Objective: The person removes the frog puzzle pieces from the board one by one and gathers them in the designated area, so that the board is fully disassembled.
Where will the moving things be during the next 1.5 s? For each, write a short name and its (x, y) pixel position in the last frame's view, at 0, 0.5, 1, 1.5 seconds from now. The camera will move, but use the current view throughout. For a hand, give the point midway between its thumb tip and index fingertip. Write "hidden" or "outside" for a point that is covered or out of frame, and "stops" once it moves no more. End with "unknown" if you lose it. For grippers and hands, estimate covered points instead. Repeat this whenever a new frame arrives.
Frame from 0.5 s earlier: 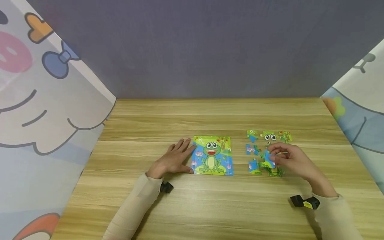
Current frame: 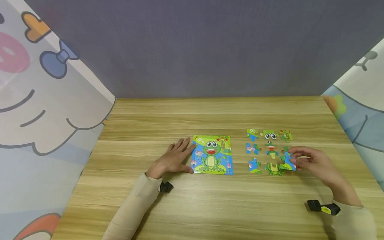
blue and green corner puzzle piece: (288, 162) (300, 168) stops
right hand: (293, 159) (307, 164) (305, 168) (304, 168)

